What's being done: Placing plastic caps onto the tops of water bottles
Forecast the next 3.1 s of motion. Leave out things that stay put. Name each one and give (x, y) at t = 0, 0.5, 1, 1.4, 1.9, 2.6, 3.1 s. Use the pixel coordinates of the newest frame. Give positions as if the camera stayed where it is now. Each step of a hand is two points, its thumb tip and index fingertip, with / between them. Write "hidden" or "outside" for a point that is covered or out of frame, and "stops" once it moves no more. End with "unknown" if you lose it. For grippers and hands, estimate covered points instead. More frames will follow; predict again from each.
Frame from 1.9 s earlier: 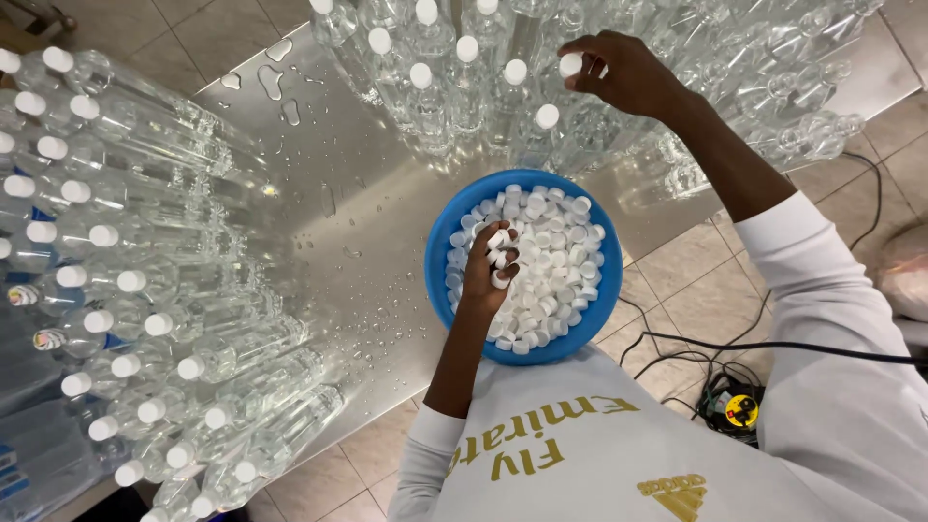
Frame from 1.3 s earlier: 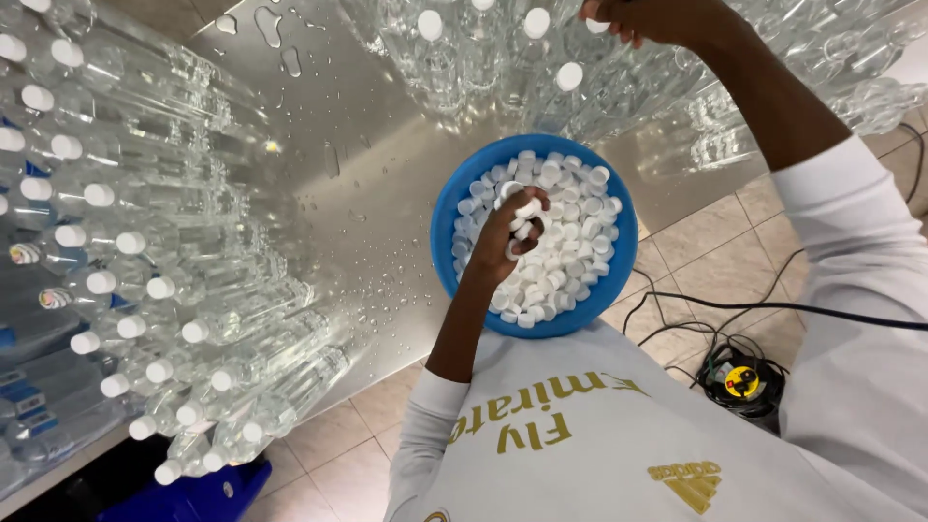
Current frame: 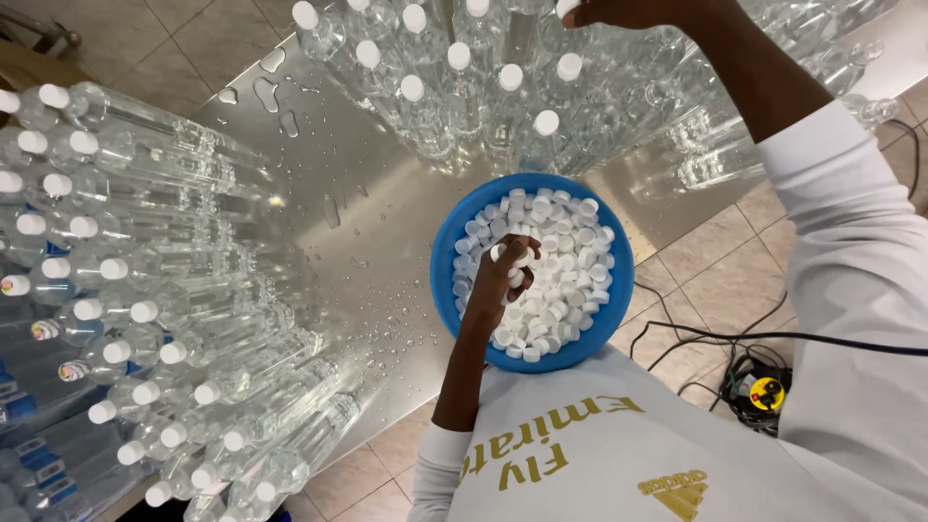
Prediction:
handful of white caps: (515, 264) (514, 266) (518, 243) (524, 255) (501, 281) (542, 279) (568, 254)
white bottle cap: hidden hidden hidden (528, 254) (603, 130) (607, 115) hidden
left hand: (524, 238)/(538, 244) (524, 241)/(536, 247) (539, 228)/(545, 234) (543, 252)/(527, 244) (500, 260)/(518, 257) (530, 247)/(547, 247) (546, 217)/(572, 223)

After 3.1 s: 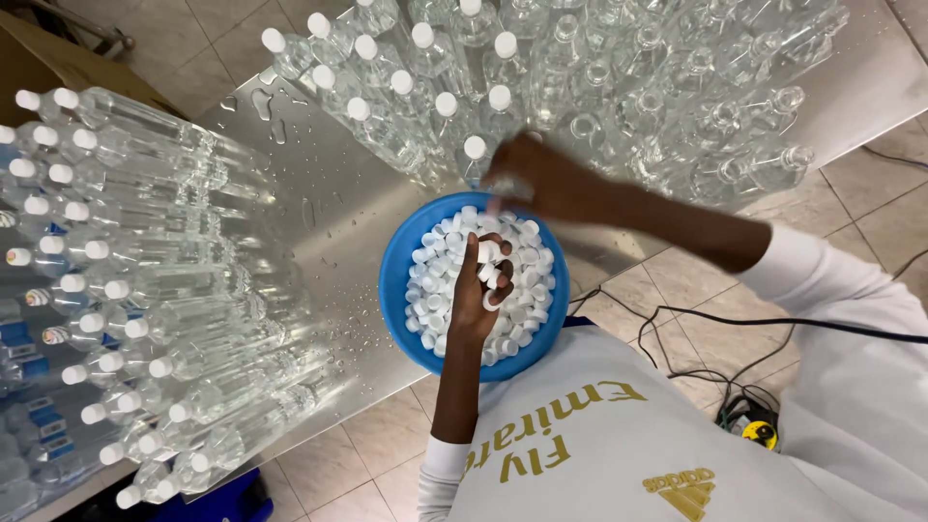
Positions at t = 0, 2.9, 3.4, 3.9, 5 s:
handful of white caps: (490, 271) (469, 303) (451, 322) (474, 311) (461, 310)
white bottle cap: hidden hidden hidden (465, 284) (582, 89)
left hand: (470, 235)/(497, 242) (448, 265)/(468, 279) (434, 299)/(449, 290) (465, 275)/(488, 275) (448, 280)/(470, 278)
right hand: (492, 210)/(492, 180) (528, 65)/(524, 52) unknown

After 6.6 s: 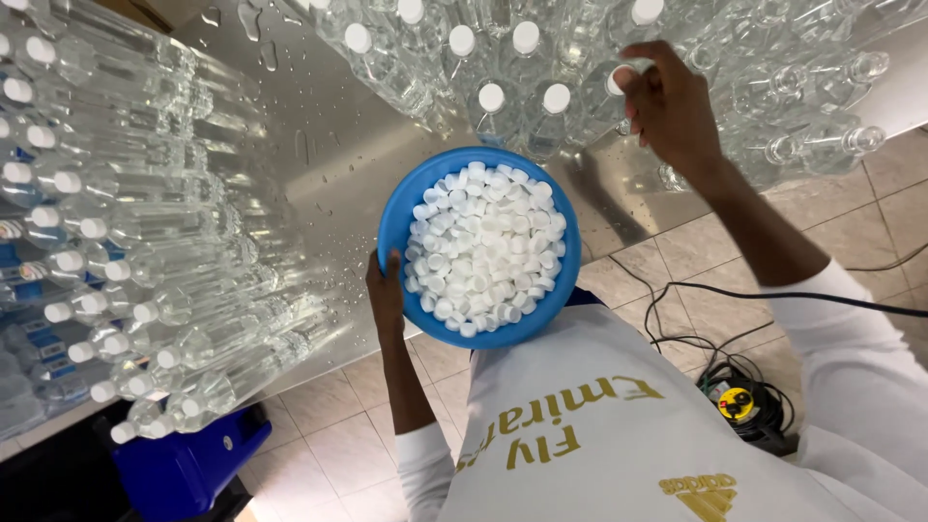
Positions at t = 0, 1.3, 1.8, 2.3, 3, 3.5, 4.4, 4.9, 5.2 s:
blue bucket of white caps: (478, 246) (581, 215) (578, 224) stops
white bottle cap: (621, 81) (613, 55) stops
clear water bottle with white cap: hidden hidden (317, 12) (279, 175) (331, 308) (312, 315) (280, 362) (271, 384) (266, 408)
left hand: (393, 253)/(395, 245) (448, 214)/(463, 202) (343, 32)/outside (298, 181)/(280, 141) (306, 302)/(348, 289) (321, 306)/(347, 279) (325, 350)/(345, 308) (306, 371)/(357, 321) (318, 375)/(371, 337)
right hand: (623, 77)/(624, 69) (684, 240)/(675, 253) (740, 312)/(755, 296) (632, 273)/(636, 263) (345, 202)/(342, 212) (335, 226)/(319, 215) (310, 274)/(334, 254) (331, 319)/(335, 291) (309, 346)/(305, 323)

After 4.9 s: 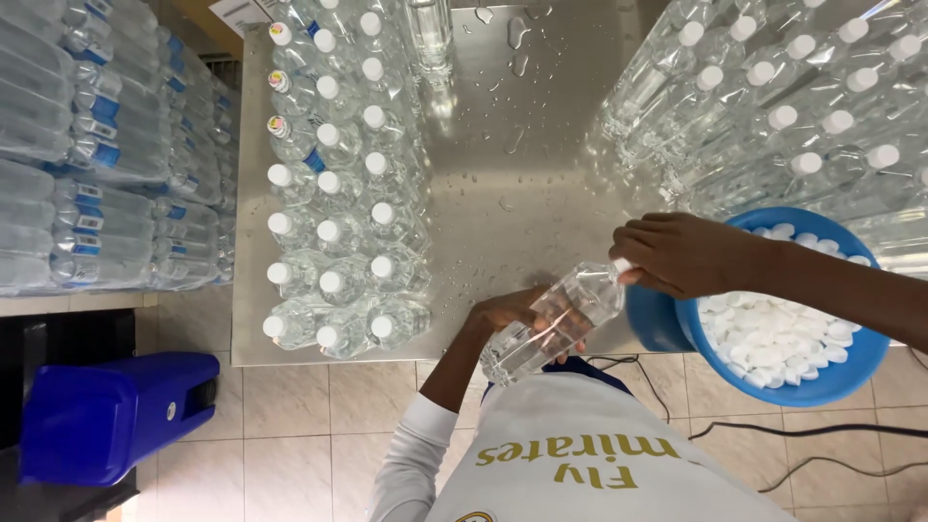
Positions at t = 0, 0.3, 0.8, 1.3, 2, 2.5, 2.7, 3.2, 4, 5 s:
clear water bottle with white cap: (555, 322) (554, 340) (556, 258) (443, 99) (424, 41) stops
clear water bottle with white cap: (664, 116) (664, 116) (664, 116) (664, 116) (664, 116) (621, 100) (579, 158) (548, 268) (574, 334) (439, 109)
left hand: (548, 329)/(595, 303) (563, 337)/(607, 323) (591, 279)/(565, 232) (519, 238)/(473, 205) (520, 281)/(505, 257) (551, 269)/(543, 242) (562, 251)/(532, 201) (561, 298)/(547, 219) (578, 365)/(613, 305) (510, 260)/(469, 224)
right hand: (625, 284)/(621, 263) (617, 298)/(626, 274) (618, 206)/(631, 223) (448, 64)/(463, 49) (532, 57)/(537, 50) (630, 67)/(645, 45) (594, 135)/(610, 110) (606, 237)/(588, 208) (660, 317)/(658, 295) (426, 70)/(434, 57)

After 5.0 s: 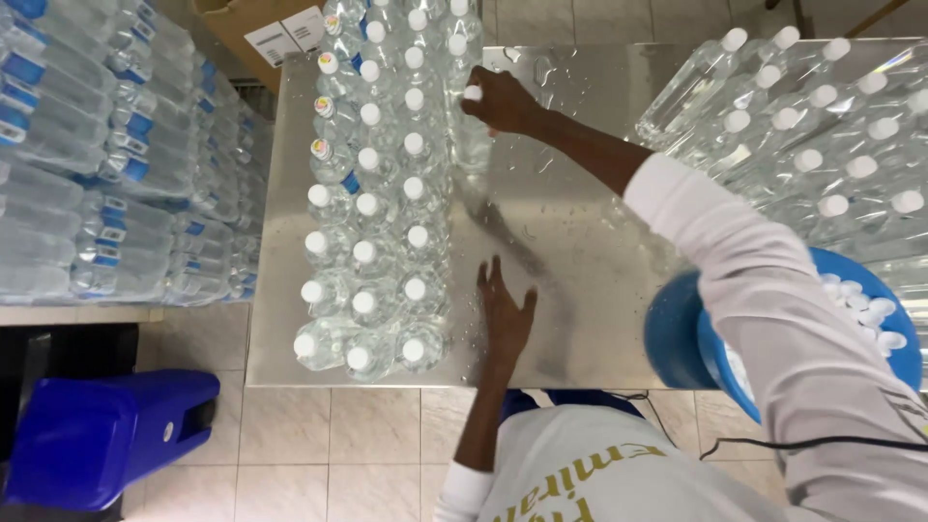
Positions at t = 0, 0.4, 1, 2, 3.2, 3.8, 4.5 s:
clear water bottle with white cap: (693, 152) (693, 152) (664, 199) (605, 329) (597, 405) (584, 299) (464, 171)
left hand: (536, 289)/(496, 253) (553, 322)/(532, 288) (608, 298)/(582, 243) (597, 379)/(601, 306) (562, 450)/(623, 427) (587, 328)/(566, 270) (548, 318)/(512, 286)
right hand: (463, 105)/(471, 93) (524, 138)/(520, 118) (656, 203)/(670, 183) (675, 285)/(670, 285) (695, 403)/(684, 368) (621, 241)/(650, 266) (446, 143)/(460, 126)

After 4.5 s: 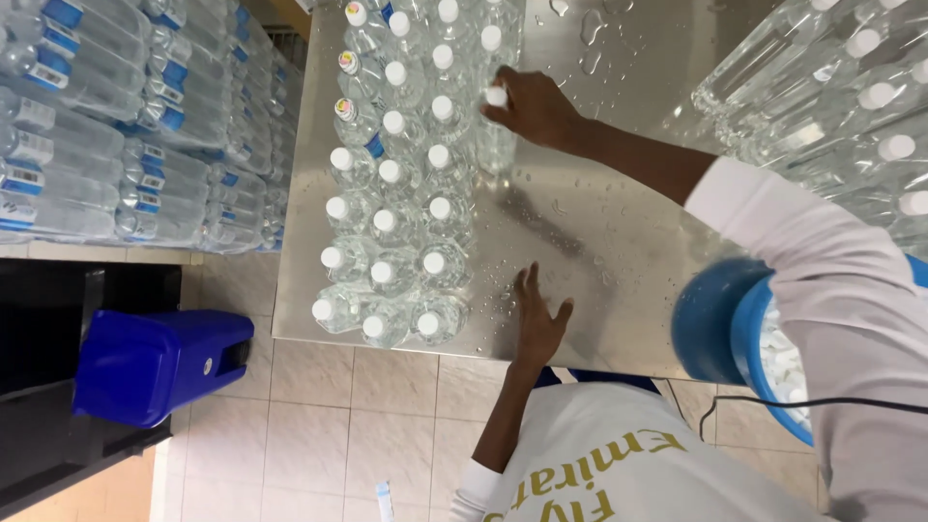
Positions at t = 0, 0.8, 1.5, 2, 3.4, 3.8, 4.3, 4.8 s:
clear water bottle with white cap: (754, 55) (677, 165) (612, 258) (621, 333) (585, 329) (560, 242) (488, 172) (474, 175)
left hand: (570, 299)/(535, 263) (577, 259)/(550, 225) (597, 294)/(599, 229) (616, 353)/(631, 301) (609, 364)/(594, 299) (579, 269)/(533, 222) (498, 201)/(498, 195) (508, 211)/(492, 204)

